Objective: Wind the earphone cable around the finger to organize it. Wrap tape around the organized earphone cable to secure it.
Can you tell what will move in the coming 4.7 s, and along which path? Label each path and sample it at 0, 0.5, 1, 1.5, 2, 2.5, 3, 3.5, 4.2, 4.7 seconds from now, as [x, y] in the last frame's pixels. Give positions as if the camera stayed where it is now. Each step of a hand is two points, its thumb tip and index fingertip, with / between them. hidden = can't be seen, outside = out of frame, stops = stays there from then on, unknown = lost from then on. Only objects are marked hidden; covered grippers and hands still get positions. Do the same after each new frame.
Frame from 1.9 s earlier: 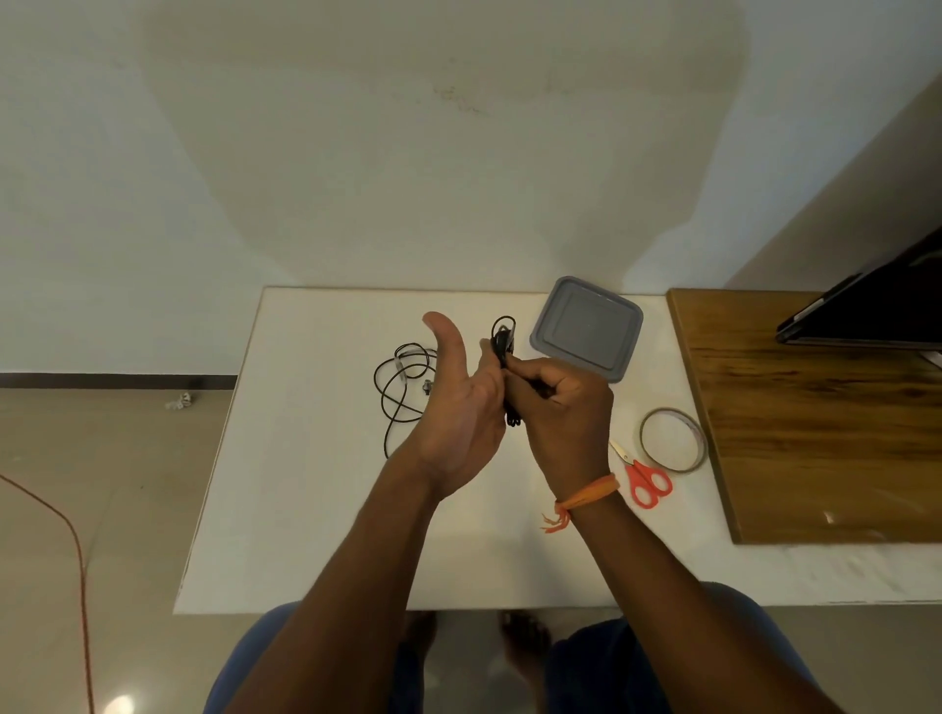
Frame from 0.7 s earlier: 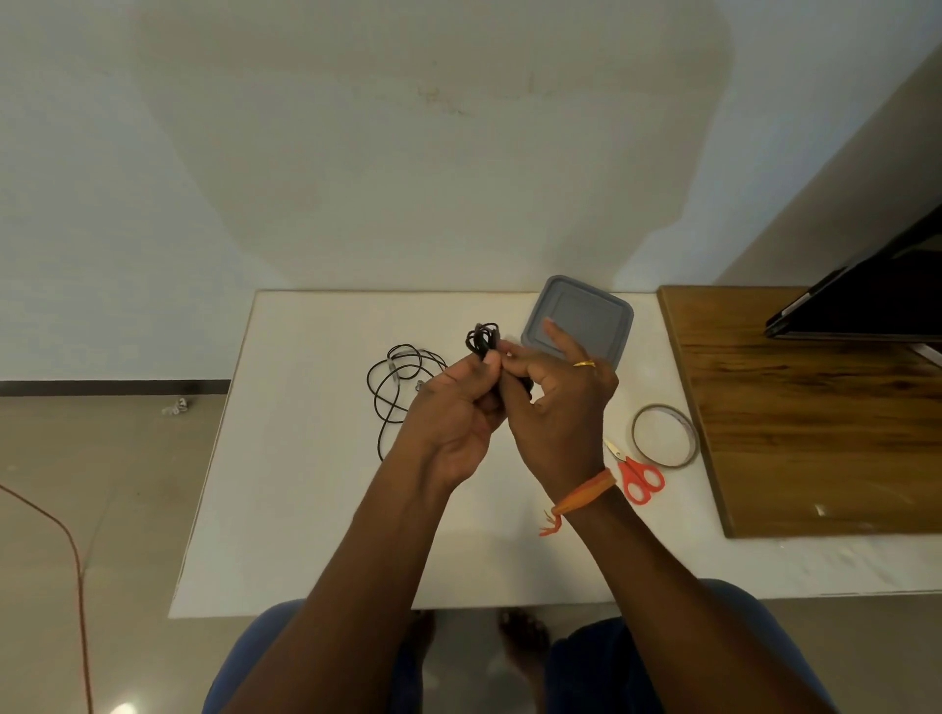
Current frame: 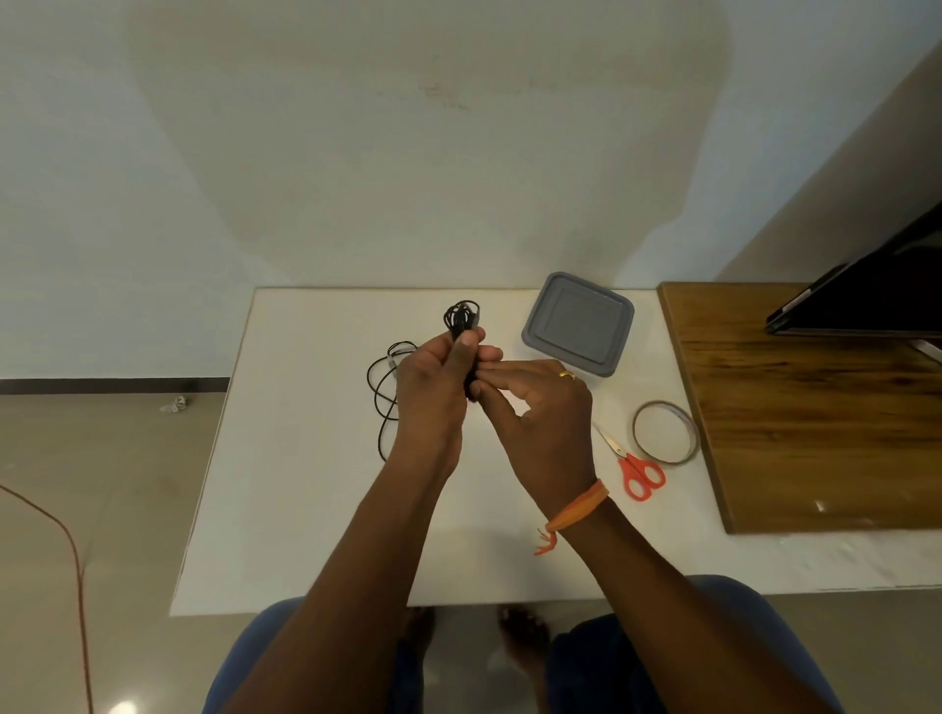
coiled black earphones: [464, 336] [533, 368] [533, 377] [503, 352] [484, 361] [483, 364] [495, 356] [492, 358] [502, 368] [497, 364]
roll of clear tape: [665, 433] [665, 433] [665, 398] [592, 356] [576, 331] [569, 319] [573, 342] [566, 340] stops
left hand: [468, 334]/[484, 335] [532, 369]/[550, 379] [533, 375]/[552, 387] [506, 354]/[517, 374] [546, 363]/[529, 381] [531, 358]/[525, 360] [537, 363]/[537, 372] [527, 363]/[524, 380] [532, 376]/[525, 389] [530, 371]/[519, 395]
right hand: [481, 376]/[481, 363] [686, 451]/[673, 423] [654, 429]/[659, 418] [602, 350]/[588, 344] [569, 338]/[574, 329] [559, 339]/[562, 333] [581, 332]/[576, 328] [569, 335]/[565, 339] [574, 338]/[567, 337] [574, 334]/[565, 329]

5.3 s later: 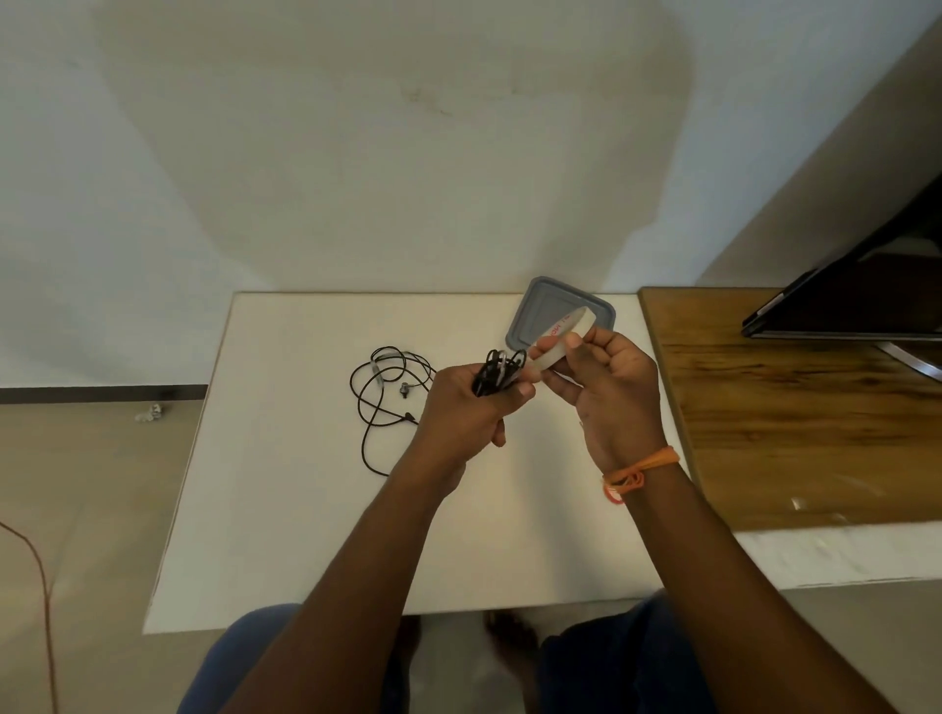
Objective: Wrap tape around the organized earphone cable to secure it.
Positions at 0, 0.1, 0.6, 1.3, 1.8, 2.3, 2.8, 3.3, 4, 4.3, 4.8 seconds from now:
coiled black earphones: [495, 377] [493, 375] [479, 368] [457, 399] [466, 405] [466, 405] [450, 413] [445, 402] [482, 250] [490, 211] [506, 150]
roll of clear tape: [561, 339] [566, 342] [576, 345] [587, 419] [571, 360] [551, 423] [525, 410] [519, 411] [513, 398] [493, 409] [514, 385]
left hand: [525, 385]/[530, 372] [528, 386]/[522, 378] [526, 387]/[516, 374] [494, 429]/[500, 396] [505, 413]/[498, 405] [494, 436]/[487, 421] [490, 418]/[484, 412] [483, 416]/[473, 404] [497, 330]/[493, 303] [495, 318]/[496, 281] [512, 263]/[511, 248]
right hand: [573, 337]/[563, 333] [574, 339]/[567, 338] [561, 351]/[577, 352] [551, 402]/[545, 376] [559, 405]/[565, 387] [522, 441]/[532, 436] [532, 447]/[542, 405] [608, 487]/[635, 479] [571, 480]/[578, 485] [578, 491]/[643, 494] [507, 432]/[581, 475]

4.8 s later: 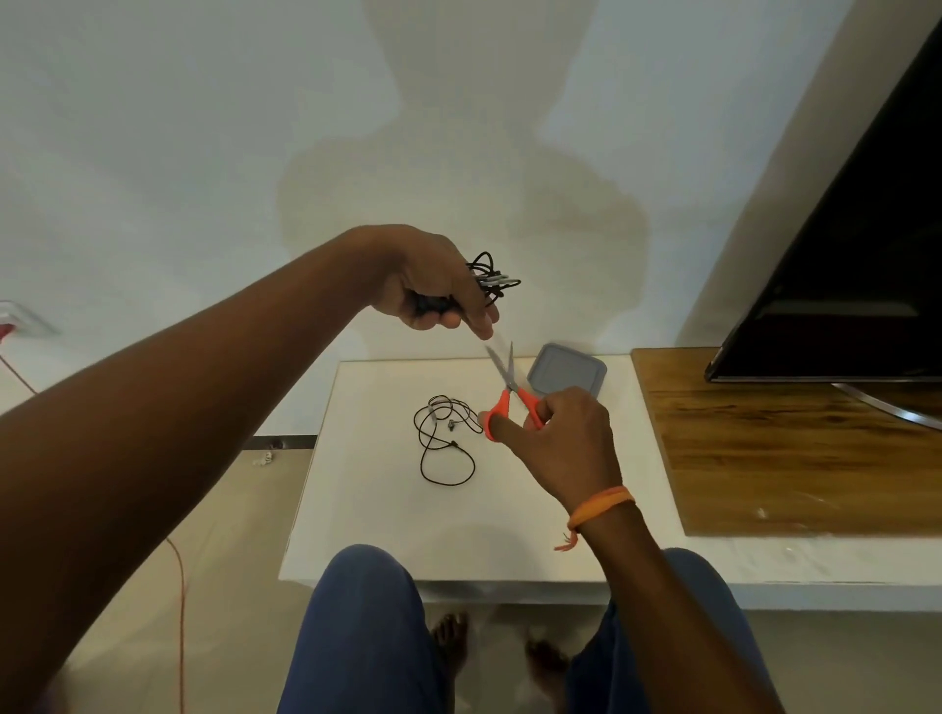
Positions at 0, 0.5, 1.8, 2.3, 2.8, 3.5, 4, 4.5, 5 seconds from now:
coiled black earphones: [478, 287] [484, 273] [462, 274] [463, 280] [484, 300] [503, 313] [502, 312] [507, 315] [518, 326]
roll of clear tape: [490, 384] [498, 369] [557, 359] [553, 374] [514, 408] [522, 428] [518, 421] [526, 425] [573, 517]
orange-handled scissors: [511, 395] [515, 383] [502, 407] [516, 421] [536, 450] [542, 421] [543, 409] [550, 410] [569, 415]
left hand: [481, 329]/[486, 323] [498, 321]/[501, 310] [488, 310]/[499, 302] [492, 315]/[497, 312] [500, 339]/[506, 332] [515, 355]/[521, 350] [516, 354]/[522, 349] [519, 361]/[523, 352] [531, 367]/[533, 364]
right hand: [489, 408]/[531, 435] [495, 403]/[531, 413] [496, 426]/[521, 413] [504, 443]/[525, 434] [525, 476]/[548, 476] [533, 445]/[581, 450] [533, 430]/[579, 445] [539, 429]/[580, 449] [558, 427]/[586, 453]

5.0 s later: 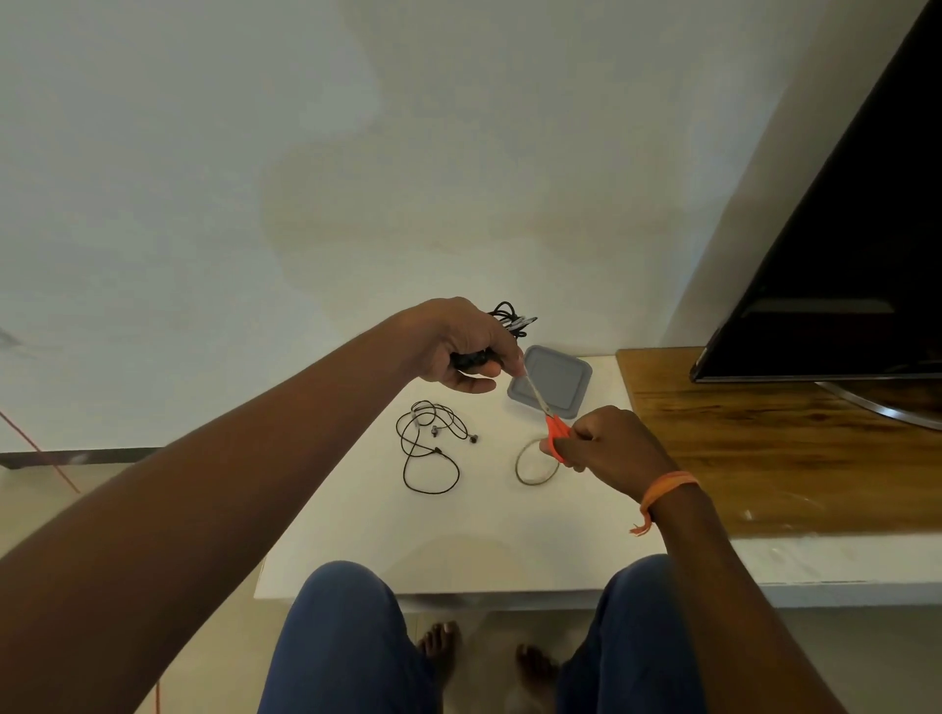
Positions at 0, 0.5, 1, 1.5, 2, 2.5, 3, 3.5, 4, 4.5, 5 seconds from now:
coiled black earphones: [497, 330] [475, 349] [473, 402] [472, 420] [473, 414] [473, 413] [486, 423] [489, 417] [497, 405] [493, 409] [488, 400]
orange-handled scissors: [552, 421] [577, 481] [584, 465] [577, 454] stops
left hand: [512, 372]/[514, 369] [490, 377]/[488, 372] [498, 427]/[491, 417] [500, 427]/[494, 419] [498, 417]/[493, 416] [488, 415]/[492, 423] [495, 420]/[476, 398] [503, 434]/[459, 381] [498, 405]/[505, 421] [490, 388]/[509, 423] [485, 400]/[489, 423]
right hand: [541, 433]/[571, 460] [573, 491]/[597, 492] [589, 471]/[601, 464] [518, 411]/[507, 433] [513, 407]/[509, 408] [500, 400]/[502, 407] [473, 413]/[474, 421] [478, 409]/[469, 419] [495, 393]/[486, 396] [500, 387]/[492, 391] [492, 423]/[498, 425]

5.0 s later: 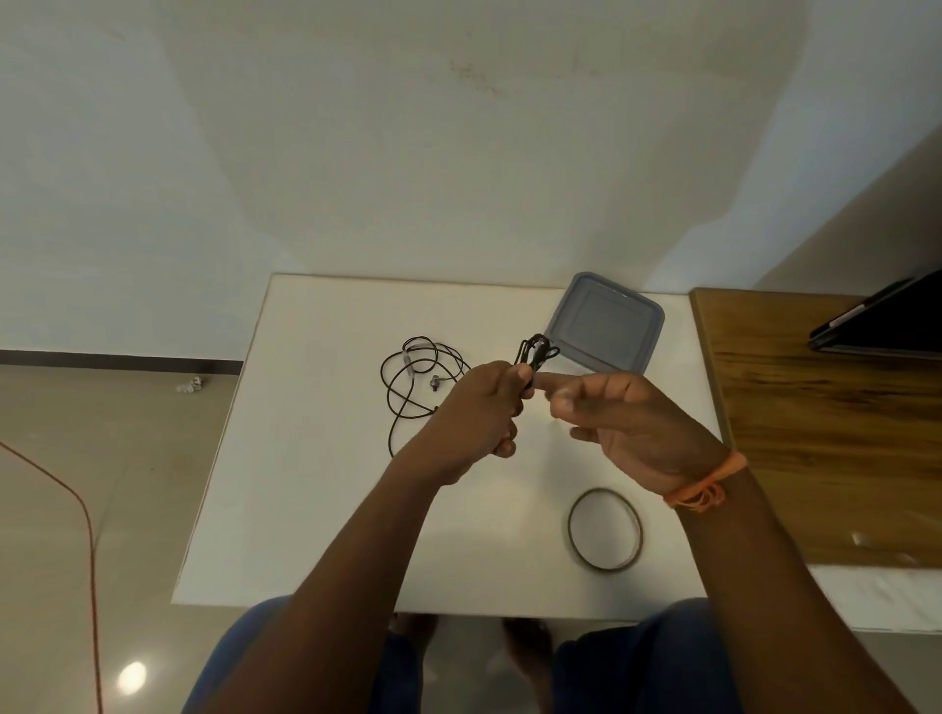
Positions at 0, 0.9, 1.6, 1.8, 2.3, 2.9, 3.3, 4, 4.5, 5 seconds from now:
coiled black earphones: [530, 361] [556, 388] [565, 395] [557, 400] [563, 384] [556, 366] [556, 350] [564, 367] [590, 399] [603, 400]
left hand: [525, 361]/[529, 398] [539, 382]/[546, 425] [557, 373]/[568, 439] [597, 422]/[537, 443] [547, 352]/[561, 422] [543, 338]/[537, 405] [533, 331]/[542, 402] [546, 330]/[543, 411] [576, 360]/[576, 444] [592, 376]/[584, 443]
right hand: [544, 408]/[553, 413] [551, 403]/[537, 401] [556, 412]/[551, 426] [561, 406]/[542, 411] [563, 403]/[548, 393] [561, 397]/[556, 385] [576, 382]/[570, 362] [578, 398]/[551, 373] [582, 380]/[566, 366] [588, 373]/[574, 361]

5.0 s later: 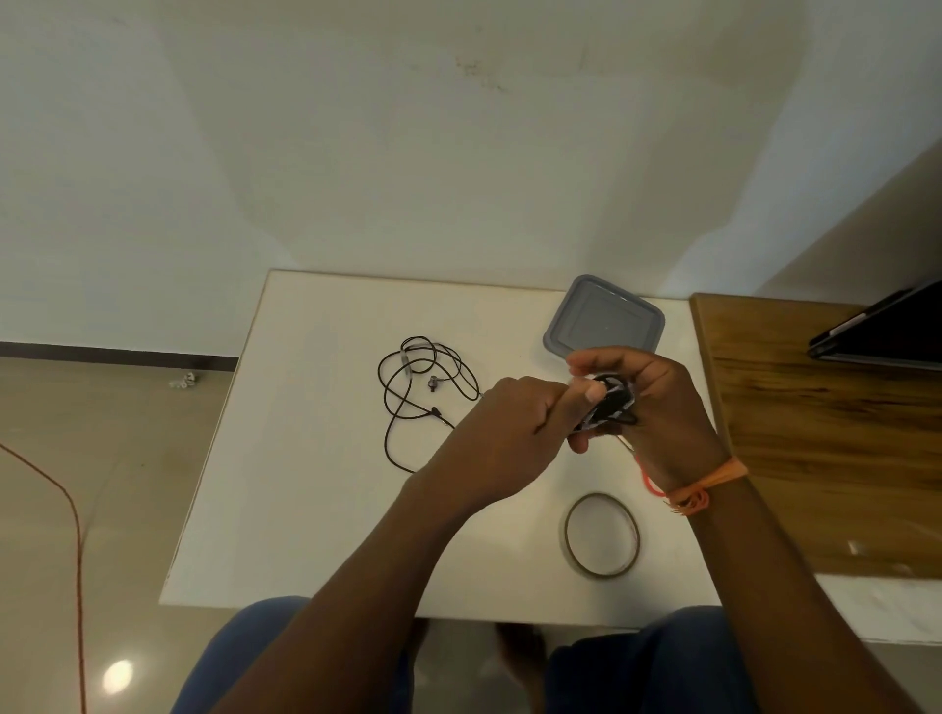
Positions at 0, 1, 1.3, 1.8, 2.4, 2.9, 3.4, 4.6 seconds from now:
coiled black earphones: [603, 405] [573, 375] [569, 379] [567, 380] [560, 385] [546, 387] [545, 397] [530, 388]
left hand: [594, 380]/[584, 448] [554, 347]/[553, 388] [553, 345]/[539, 399] [554, 348]/[540, 394] [545, 351]/[567, 370] [534, 333]/[564, 387] [545, 377]/[548, 387] [532, 368]/[541, 375]
right hand: [589, 377]/[575, 365] [572, 379]/[563, 364] [578, 375]/[567, 366] [577, 382]/[571, 369] [570, 381]/[568, 371] [557, 375]/[568, 379] [560, 376]/[575, 376] [551, 368]/[559, 350]

